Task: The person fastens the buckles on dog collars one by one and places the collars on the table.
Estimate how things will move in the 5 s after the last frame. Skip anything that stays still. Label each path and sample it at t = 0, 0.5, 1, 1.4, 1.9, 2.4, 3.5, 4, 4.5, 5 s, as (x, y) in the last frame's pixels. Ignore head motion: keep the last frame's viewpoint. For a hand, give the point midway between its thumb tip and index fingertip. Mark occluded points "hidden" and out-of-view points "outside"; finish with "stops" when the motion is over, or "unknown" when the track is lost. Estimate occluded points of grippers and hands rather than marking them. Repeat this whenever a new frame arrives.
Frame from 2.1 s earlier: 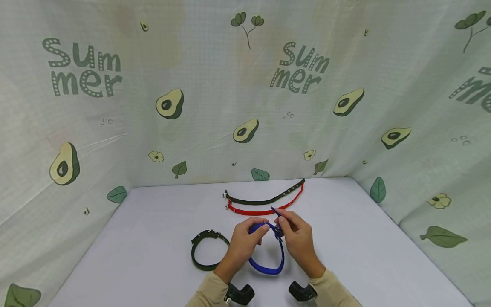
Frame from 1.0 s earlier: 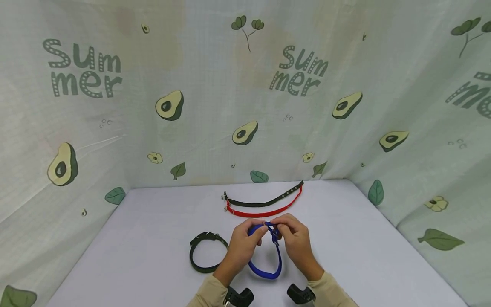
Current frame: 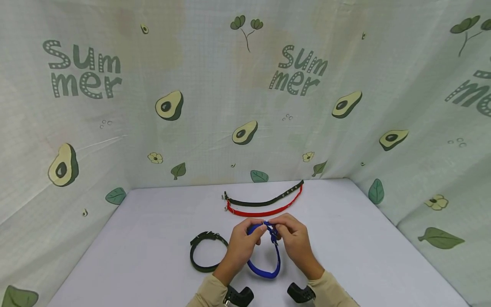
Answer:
blue dog collar: (263, 251) (263, 251) (263, 250) (262, 247) (262, 247) (262, 246) (253, 242) (253, 239) (251, 236) (248, 238)
left hand: (267, 227) (267, 227) (266, 226) (264, 226) (263, 225) (260, 225) (243, 223) (242, 227) (238, 225) (235, 229)
right hand: (276, 225) (274, 226) (273, 224) (272, 226) (270, 227) (265, 229) (265, 238) (267, 238) (265, 236) (261, 239)

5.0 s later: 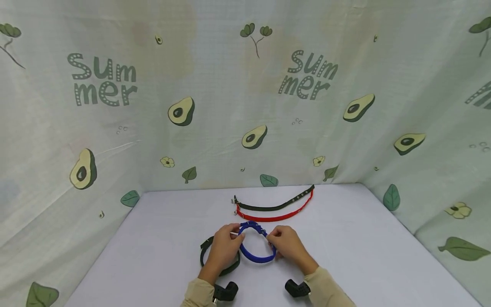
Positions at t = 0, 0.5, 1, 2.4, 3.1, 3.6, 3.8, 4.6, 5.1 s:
blue dog collar: (257, 242) (260, 250) (258, 252) stops
left hand: (244, 233) (246, 244) (245, 242) (252, 231) (250, 223) (251, 223) (251, 223) (251, 224) (251, 220)
right hand: (270, 244) (272, 248) (271, 250) (302, 218) (300, 212) (299, 214) (299, 215) (299, 219) (302, 219)

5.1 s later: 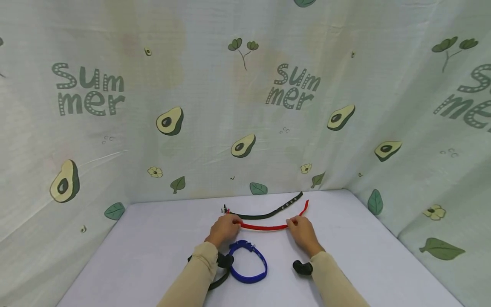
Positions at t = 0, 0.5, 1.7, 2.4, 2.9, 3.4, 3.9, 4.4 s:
red dog collar: (266, 229) (270, 233) (265, 251) (268, 255) (272, 255) stops
left hand: (241, 228) (245, 221) (235, 232) (241, 233) (245, 234) (253, 236) (255, 235) (256, 233)
right hand: (291, 225) (292, 230) (295, 230) (289, 235) (295, 231) (289, 231) (287, 236) (285, 237)

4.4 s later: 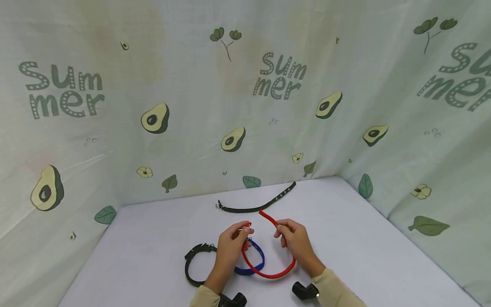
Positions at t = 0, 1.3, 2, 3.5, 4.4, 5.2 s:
red dog collar: (269, 250) (263, 253) (263, 256) stops
left hand: (250, 227) (245, 225) (249, 226) (253, 229) (262, 233) (257, 227)
right hand: (279, 228) (268, 235) (267, 238) (265, 236) stops

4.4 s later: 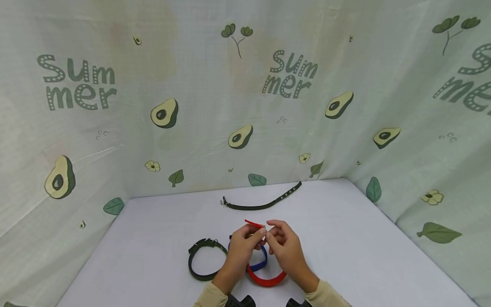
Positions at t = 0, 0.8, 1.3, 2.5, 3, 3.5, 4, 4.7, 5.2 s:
red dog collar: (267, 258) (267, 256) (269, 255) (268, 251) (268, 249) (266, 251) (263, 250) stops
right hand: (266, 233) (267, 234) (267, 235) (270, 236) (278, 223) (279, 219) (279, 220) (276, 226) (276, 228)

